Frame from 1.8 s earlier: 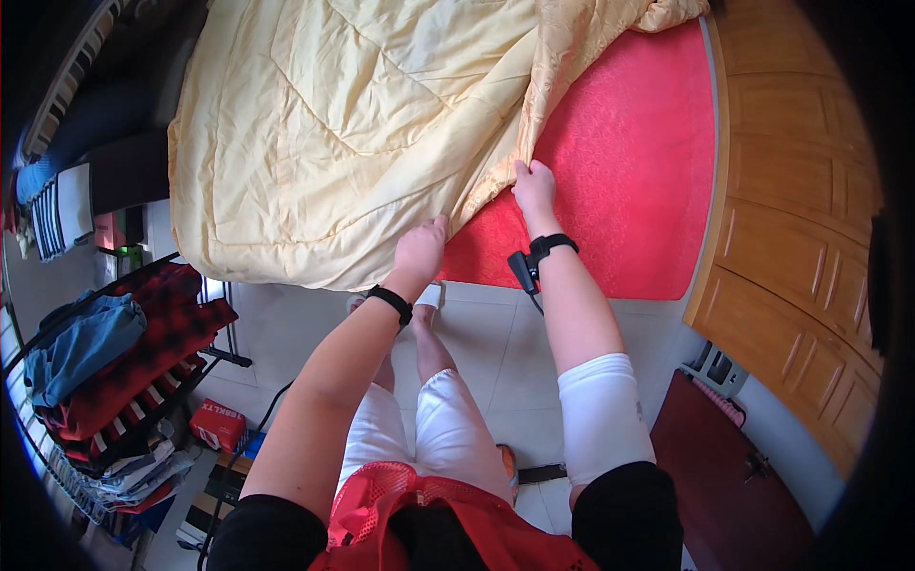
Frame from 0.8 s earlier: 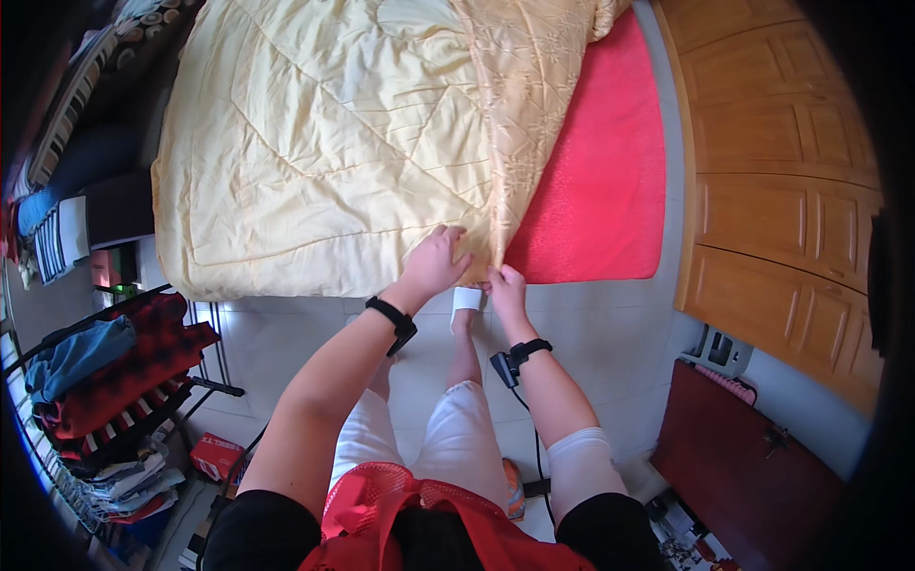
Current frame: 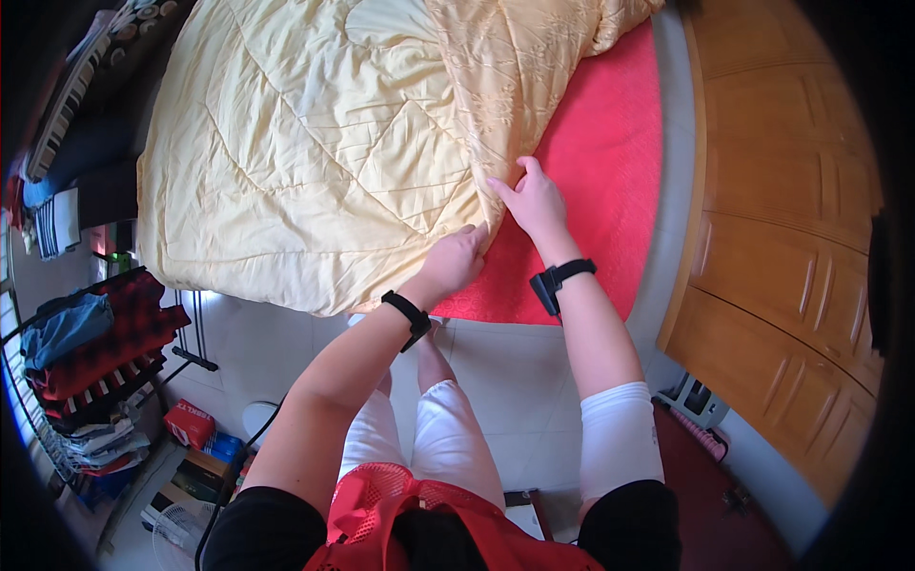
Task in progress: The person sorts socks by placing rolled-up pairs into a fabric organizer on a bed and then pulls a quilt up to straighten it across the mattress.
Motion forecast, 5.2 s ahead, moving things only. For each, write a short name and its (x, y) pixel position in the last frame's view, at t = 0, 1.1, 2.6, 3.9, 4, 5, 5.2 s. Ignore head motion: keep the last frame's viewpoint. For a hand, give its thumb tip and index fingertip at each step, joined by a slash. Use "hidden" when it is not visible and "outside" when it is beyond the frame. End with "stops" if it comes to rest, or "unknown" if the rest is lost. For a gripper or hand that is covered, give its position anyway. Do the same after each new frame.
yellow quilt: (372, 121) (454, 107) (490, 191) (534, 218) (521, 219) (451, 213) (444, 214)
left hand: (476, 253)/(480, 236) (542, 157)/(524, 152) (526, 278)/(519, 292) (508, 344)/(510, 358) (492, 347)/(499, 359) (375, 283)/(381, 290) (373, 292)/(378, 301)
right hand: (490, 178)/(521, 161) (551, 284)/(557, 281) (650, 330)/(648, 318) (605, 357)/(595, 353) (605, 356)/(595, 352) (471, 330)/(452, 334) (470, 334)/(458, 334)

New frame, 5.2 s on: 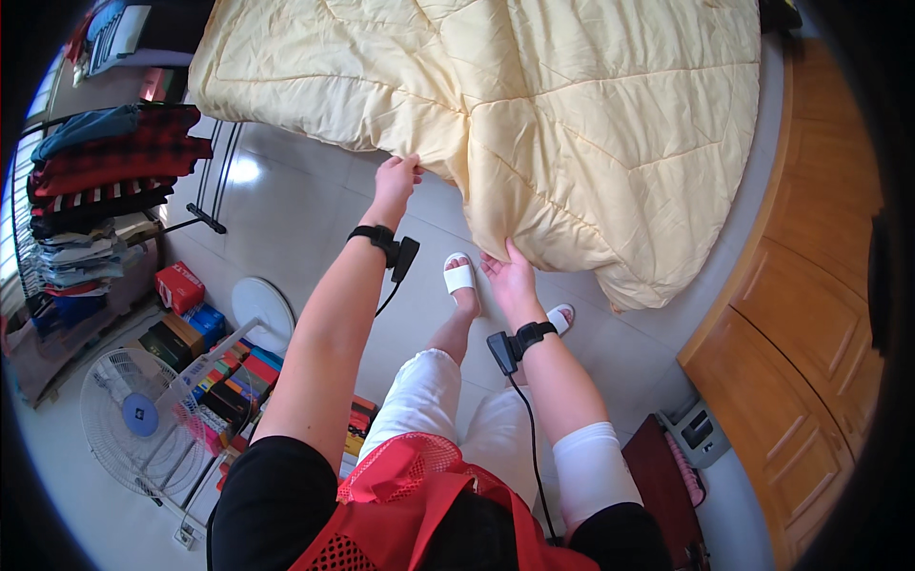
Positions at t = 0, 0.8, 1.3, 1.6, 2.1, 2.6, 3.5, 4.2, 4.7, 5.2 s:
yellow quilt: (522, 93) (520, 87) (570, 97) (604, 106) (687, 128) (686, 79) (697, 43) (665, 24) (666, 15) (657, 14)
left hand: (420, 151)/(421, 163) (439, 197)/(437, 219) (577, 253)/(566, 250) (613, 294)/(596, 288) (640, 291)/(630, 292) (647, 302)/(637, 285) (673, 324)/(657, 312) (702, 338)/(685, 317) (677, 374)/(663, 361) (683, 370)/(671, 359)
right hand: (511, 233)/(497, 232) (522, 256)/(514, 258) (628, 292)/(627, 289) (643, 285)/(636, 275) (657, 306)/(650, 301) (691, 268)/(667, 270) (719, 259)/(712, 260) (707, 216)/(687, 225) (729, 155)/(715, 159) (736, 123)/(721, 127)

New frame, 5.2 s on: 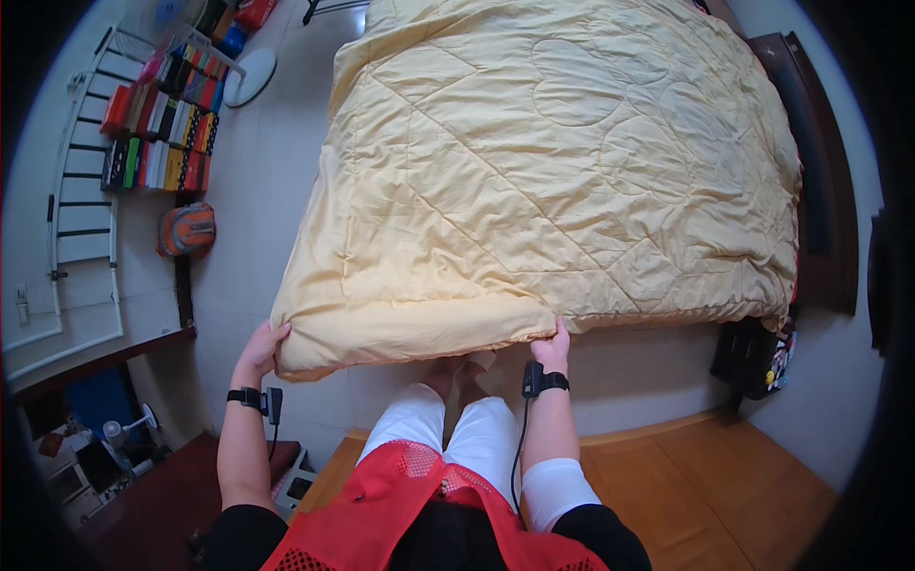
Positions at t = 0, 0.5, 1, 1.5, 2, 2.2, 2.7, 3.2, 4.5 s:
yellow quilt: (558, 150) (550, 155) (566, 134) (569, 99) (551, 49) (542, 33) (548, 20) (540, 21) (552, 81)
left hand: (291, 321)/(299, 315) (298, 317)/(303, 317) (297, 339)/(305, 335) (268, 263)/(284, 256) (262, 151)/(271, 142) (263, 128)/(274, 118) (303, 57)/(312, 53) (312, 18)/(317, 17) (442, 161)/(453, 137)
right hand: (559, 311)/(546, 303) (622, 310)/(611, 302) (662, 283)/(652, 274) (717, 234)/(707, 225) (731, 146)/(721, 139) (720, 112)/(714, 108) (667, 48)/(664, 48) (638, 22)/(636, 23) (622, 168)/(616, 189)

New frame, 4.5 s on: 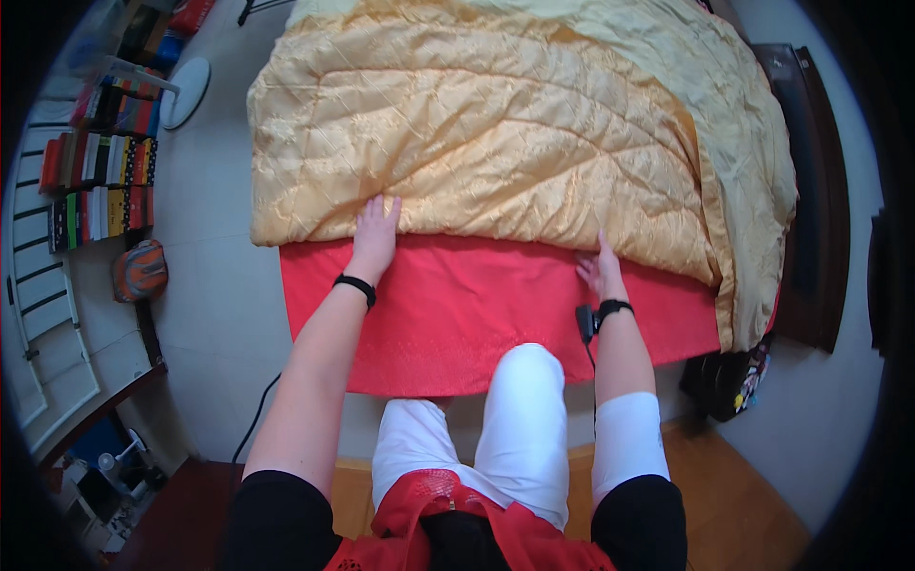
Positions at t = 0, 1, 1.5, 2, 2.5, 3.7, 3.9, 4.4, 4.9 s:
yellow quilt: (522, 114) (518, 134) (524, 98) (549, 116) (583, 129) (677, 163) (690, 160) (703, 167) (719, 184)
left hand: (383, 226)/(396, 194) (289, 248)/(296, 240) (278, 270)/(285, 261) (415, 263)/(420, 235) (565, 276)/(574, 244) (684, 255)/(688, 232) (703, 250)/(705, 228) (735, 225)/(715, 225) (761, 237)/(747, 243)
right hand: (600, 224)/(590, 238) (588, 246)/(588, 241) (588, 261)/(589, 258) (581, 263)/(578, 265) (587, 261)/(575, 268) (723, 250)/(711, 254) (740, 260)/(729, 264) (761, 299)/(746, 304) (764, 310)/(744, 316)

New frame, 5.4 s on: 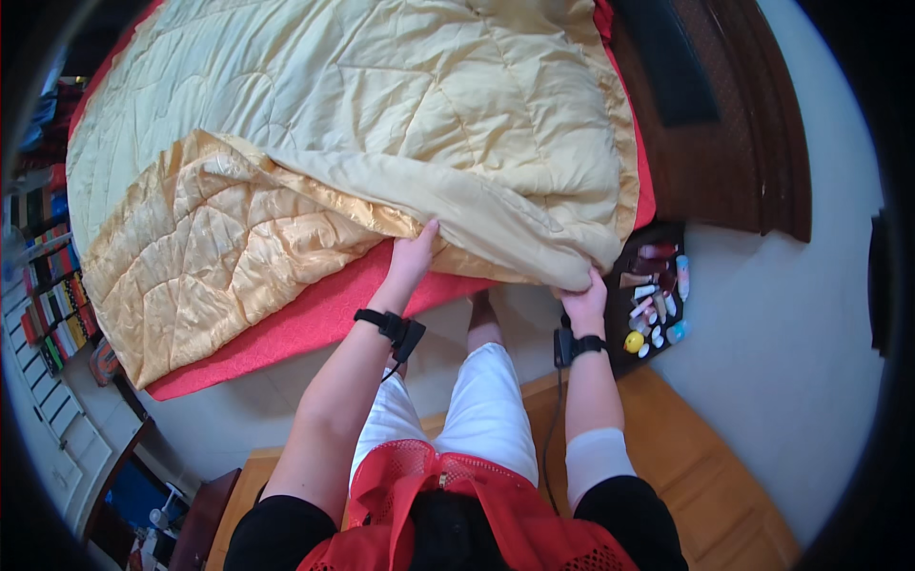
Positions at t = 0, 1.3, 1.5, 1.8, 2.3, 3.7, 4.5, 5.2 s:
yellow quilt: (365, 150) (339, 32) (365, 23) (367, 37) (335, 68) (314, 55) (287, 87) (214, 176)
left hand: (437, 215)/(432, 212) outside outside outside (428, 94)/(406, 70) (437, 199)/(441, 183) (424, 203)/(409, 185) (241, 314)/(222, 295)
right hand: (590, 262)/(583, 253) outside outside outside (525, 49)/(527, 43) (641, 101)/(643, 103) (566, 126)/(565, 143) (294, 288)/(291, 270)

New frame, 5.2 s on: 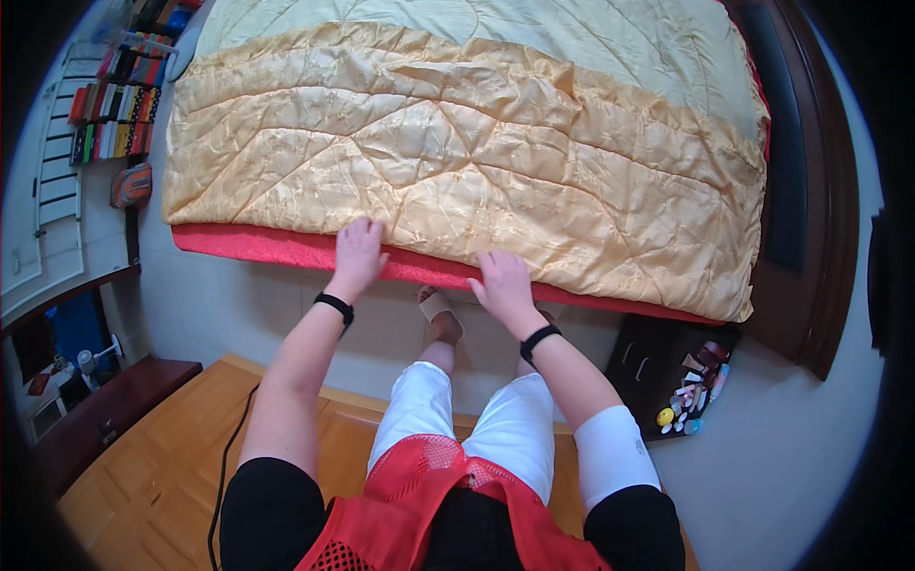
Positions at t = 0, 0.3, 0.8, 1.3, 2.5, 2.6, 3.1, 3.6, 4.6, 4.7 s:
yellow quilt: (465, 121) (448, 115) (447, 117) (500, 111) (614, 118) (609, 114) (598, 105) (607, 111) (669, 52) (672, 42)
left hand: (384, 251)/(380, 222) (338, 229)/(339, 216) (332, 256)/(334, 256) (398, 279)/(392, 270) (536, 255)/(532, 263) (533, 256)/(529, 257) (532, 274)/(519, 264) (537, 266)/(531, 266) (656, 91)/(652, 101) (658, 72)/(655, 83)
right hand: (473, 277)/(484, 262) (448, 249)/(446, 237) (444, 274)/(446, 272) (490, 275)/(491, 271) (729, 301)/(721, 294) (733, 303)/(726, 298) (742, 323)/(736, 319) (753, 307)/(744, 301) (816, 229)/(807, 224) (820, 217)/(811, 213)

